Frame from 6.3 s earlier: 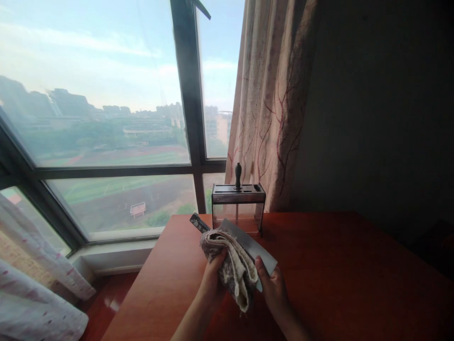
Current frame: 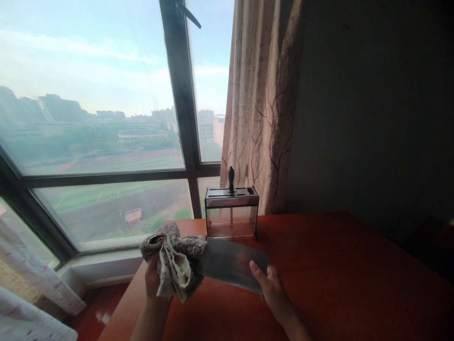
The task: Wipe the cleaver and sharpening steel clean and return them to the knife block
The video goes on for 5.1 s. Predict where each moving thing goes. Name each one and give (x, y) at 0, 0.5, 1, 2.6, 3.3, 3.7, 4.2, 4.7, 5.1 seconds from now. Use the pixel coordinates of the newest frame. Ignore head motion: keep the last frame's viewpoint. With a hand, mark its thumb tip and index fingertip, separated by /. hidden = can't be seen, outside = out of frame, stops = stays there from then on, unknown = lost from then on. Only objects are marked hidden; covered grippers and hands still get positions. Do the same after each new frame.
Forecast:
steel cleaver with black handle: (221, 260) (223, 259) (221, 258) (221, 273) (225, 253) (220, 257) (224, 247) (219, 264) (217, 240)
folded grey and cream towel: hidden (182, 259) (177, 256) hidden (203, 264) (194, 262) (218, 271) (201, 265) (219, 270)
right hand: (252, 263)/(255, 277) (258, 261)/(261, 277) (249, 265)/(247, 280) (231, 292)/(233, 304) (243, 274)/(240, 295) (235, 280)/(236, 308) (234, 284)/(234, 305) (229, 290)/(229, 314) (232, 288)/(233, 311)

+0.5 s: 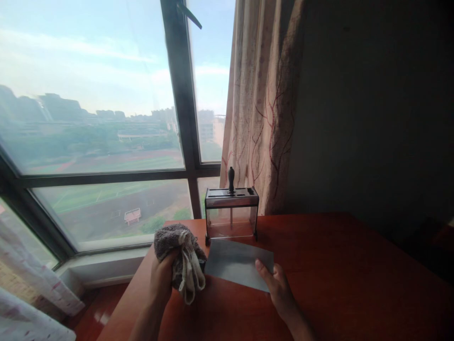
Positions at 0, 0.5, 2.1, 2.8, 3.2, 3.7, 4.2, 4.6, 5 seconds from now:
steel cleaver with black handle: (223, 260) (221, 258) (221, 273) (224, 253) (219, 257) (224, 247) (219, 264) (217, 240) (209, 231)
folded grey and cream towel: (182, 259) (177, 256) hidden (203, 264) (194, 262) (217, 271) (201, 265) (219, 270) (215, 274)
left hand: (180, 250)/(177, 245) (168, 251)/(175, 240) unknown
right hand: (258, 261)/(260, 277) (249, 265)/(247, 280) (231, 292)/(232, 304) (243, 274)/(240, 295) (235, 280)/(236, 308) (234, 284)/(234, 305) (229, 290)/(228, 315) (232, 288)/(233, 311) (252, 288)/(245, 290)

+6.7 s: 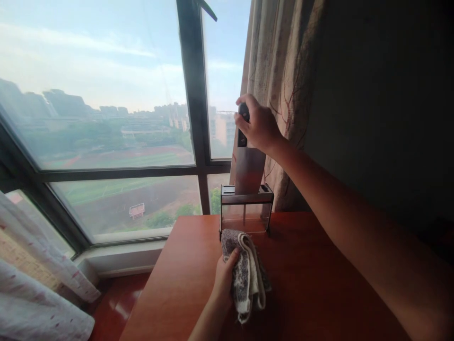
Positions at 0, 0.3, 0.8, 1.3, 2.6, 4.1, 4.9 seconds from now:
steel cleaver with black handle: (249, 165) (238, 166) (234, 171) (236, 188) (233, 205) stops
folded grey and cream towel: (246, 272) (245, 271) (244, 270) (244, 270) (245, 270) (245, 268) (221, 257)
black-handled sharpening steel: (245, 208) (245, 208) (245, 208) hidden (246, 188) (254, 154) (256, 216)
left hand: (239, 248)/(241, 250) (237, 247)/(241, 251) (236, 248)/(240, 251) (236, 247)/(241, 251) (236, 246)/(240, 250) (236, 247)/(241, 250) (201, 241)/(219, 234)
right hand: (238, 114)/(235, 106) (224, 122)/(222, 112) (219, 128)/(218, 121) (225, 154)/(224, 144) (242, 168)/(244, 157) (249, 123)/(255, 114) (271, 193)/(275, 188)

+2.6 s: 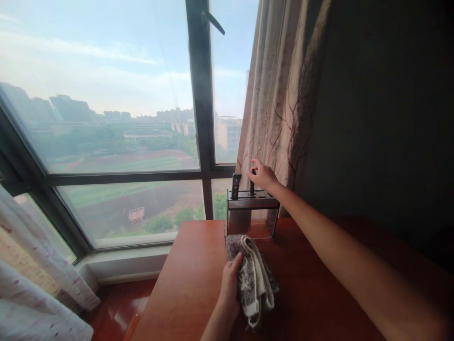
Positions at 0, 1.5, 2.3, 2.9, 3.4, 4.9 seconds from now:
folded grey and cream towel: (253, 277) (252, 275) (229, 263) (212, 260) (227, 261) (209, 258)
black-handled sharpening steel: (252, 193) (262, 160) (264, 222) (266, 269) (244, 270) (245, 262)
left hand: (243, 252)/(248, 256) (244, 253)/(248, 256) (209, 246)/(226, 239) (194, 250)/(205, 237) (214, 250)/(222, 243) (203, 246)/(201, 247)
right hand: (249, 173)/(251, 162) (258, 130)/(263, 121) (281, 198)/(284, 194) (294, 272)/(287, 272) (258, 272)/(257, 282) (275, 262)/(272, 265)

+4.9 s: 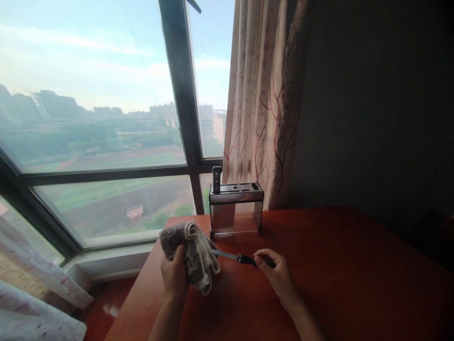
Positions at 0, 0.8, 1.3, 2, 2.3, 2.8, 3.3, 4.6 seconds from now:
folded grey and cream towel: (191, 255) (208, 278) (208, 265) (202, 263) (205, 264) (199, 260) hidden (199, 252)
black-handled sharpening steel: (231, 256) (252, 255) (248, 250) (244, 246) (247, 249) (242, 247) (240, 251) (225, 264)
left hand: (184, 243)/(183, 244) (205, 254)/(211, 256) (202, 244)/(204, 249) (196, 242)/(199, 248) (199, 243)/(201, 248) (193, 242)/(196, 243) unknown
right hand: (256, 256)/(254, 258) (284, 241)/(283, 246) (280, 242)/(280, 244) (276, 248)/(276, 240) (279, 243)/(283, 256) (273, 250)/(273, 243) (270, 247)/(272, 262) (243, 273)/(243, 279)

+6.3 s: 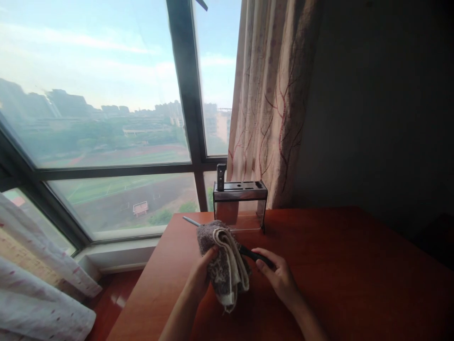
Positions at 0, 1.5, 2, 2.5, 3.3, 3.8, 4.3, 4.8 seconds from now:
folded grey and cream towel: (223, 262) (212, 264) (213, 263) (214, 263) (211, 261) (209, 259) (202, 257) (199, 255)
black-handled sharpening steel: (231, 243) (224, 248) (224, 253) (220, 252) (221, 249) (224, 248) (225, 246) (232, 246)
left hand: (218, 247)/(221, 242) (205, 243)/(209, 244) unknown
right hand: (258, 261)/(252, 253) (253, 266)/(246, 256) (252, 270)/(246, 259) (255, 258)/(245, 265) (261, 256)/(249, 262) (258, 258)/(254, 251) (261, 259)/(258, 248) (271, 248)/(262, 248)

